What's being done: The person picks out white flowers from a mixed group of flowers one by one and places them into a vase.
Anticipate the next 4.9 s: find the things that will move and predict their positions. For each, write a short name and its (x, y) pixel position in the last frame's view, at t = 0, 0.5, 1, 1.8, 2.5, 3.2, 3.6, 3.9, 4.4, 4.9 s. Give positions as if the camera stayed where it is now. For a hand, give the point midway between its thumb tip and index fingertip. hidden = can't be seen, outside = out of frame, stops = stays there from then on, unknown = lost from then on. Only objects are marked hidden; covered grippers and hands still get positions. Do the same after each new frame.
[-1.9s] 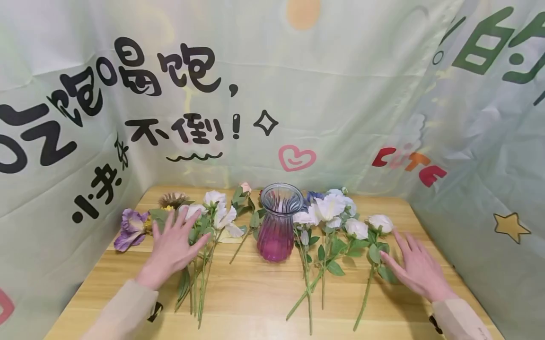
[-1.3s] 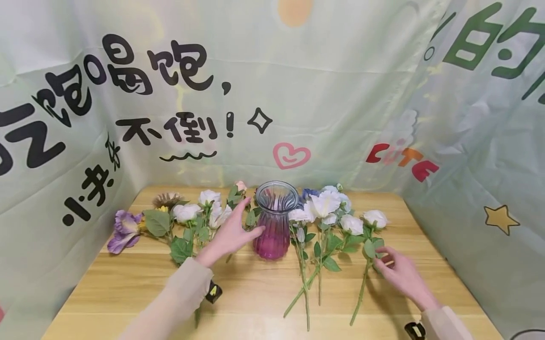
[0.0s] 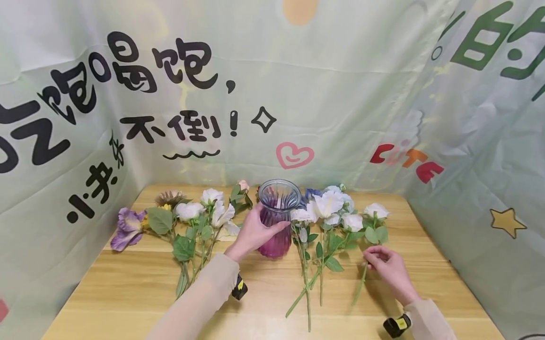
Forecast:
white rose with leafy stem: (370, 245) (369, 225) (349, 190) (342, 118) (301, 141) (262, 190) stops
right hand: (370, 257) (372, 236) (348, 206) (332, 140) (299, 167) (310, 185) (321, 198) (329, 207) (344, 224) (334, 242)

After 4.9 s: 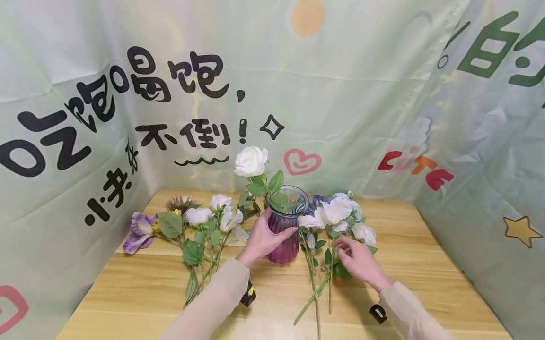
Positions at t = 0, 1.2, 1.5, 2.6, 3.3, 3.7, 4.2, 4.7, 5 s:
white iris on thin stem: (332, 240) (336, 235) (337, 234) (336, 224) (339, 195) (339, 162) (349, 114) (331, 120) (310, 137)
right hand: (342, 249) (335, 248) (337, 244) (338, 234) (340, 207) (340, 178) (342, 139) (324, 141) (309, 156)

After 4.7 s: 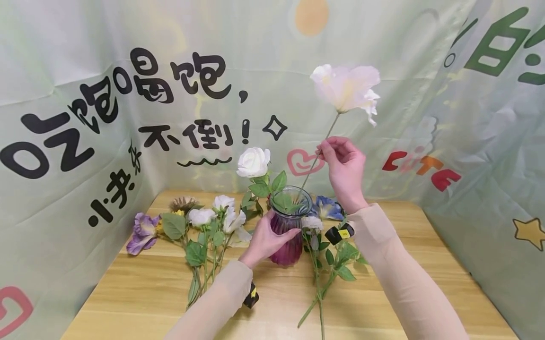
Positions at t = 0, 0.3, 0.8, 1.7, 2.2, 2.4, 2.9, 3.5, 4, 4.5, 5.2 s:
white iris on thin stem: (335, 121) (314, 138) (291, 164) (283, 193) stops
right hand: (328, 142) (313, 156) (297, 177) (316, 195) (325, 216) (327, 226) (327, 261) (320, 288) (319, 302) (315, 308) (321, 298)

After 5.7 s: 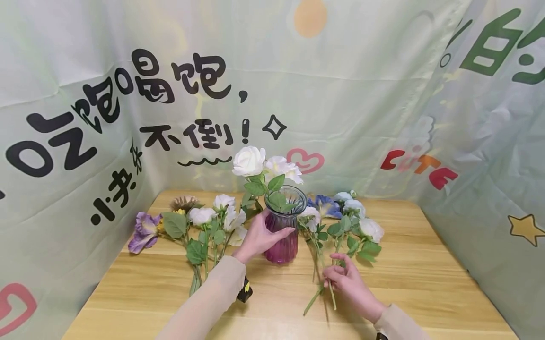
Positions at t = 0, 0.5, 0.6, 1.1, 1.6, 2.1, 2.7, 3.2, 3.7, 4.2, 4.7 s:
pinkish-white double bloom with bud: (318, 253) (315, 248) (314, 246) (314, 243) (317, 240) (322, 231) (330, 196) (337, 150) (342, 113) (333, 102) (326, 113)
right hand: (331, 266) (318, 260) (318, 256) (317, 255) (319, 253) (326, 248) (334, 229) (336, 189) (332, 158) (324, 148) (314, 151)

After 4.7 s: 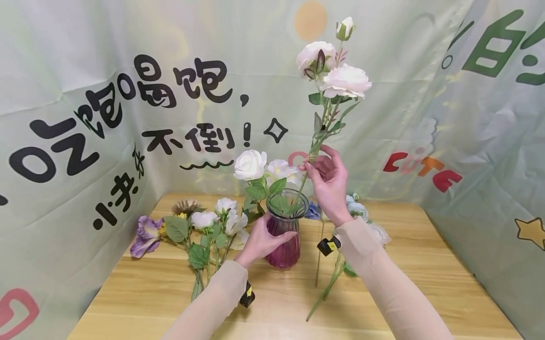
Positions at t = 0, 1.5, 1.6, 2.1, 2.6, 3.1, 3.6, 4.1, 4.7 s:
pinkish-white double bloom with bud: (327, 116) (296, 191) stops
right hand: (316, 155) (315, 196) (317, 198) (323, 210) (339, 221) (347, 242) (344, 266) (336, 286) (334, 288)

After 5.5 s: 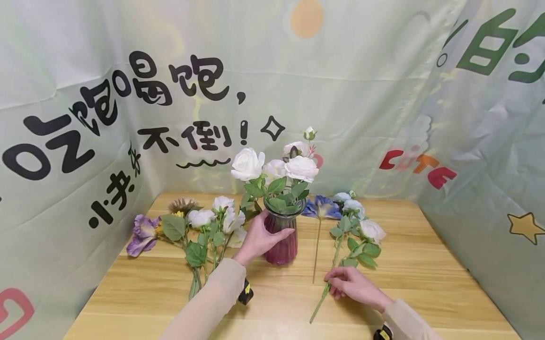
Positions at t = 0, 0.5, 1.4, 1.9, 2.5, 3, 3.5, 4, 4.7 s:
white rose with leafy stem: (345, 263) (345, 262) (352, 263) (354, 263) (359, 263) (369, 261) (373, 256) (370, 252) (366, 251)
right hand: (331, 284) (331, 284) (342, 280) (350, 281) (358, 284) (372, 279) (386, 264) (372, 258) (368, 253)

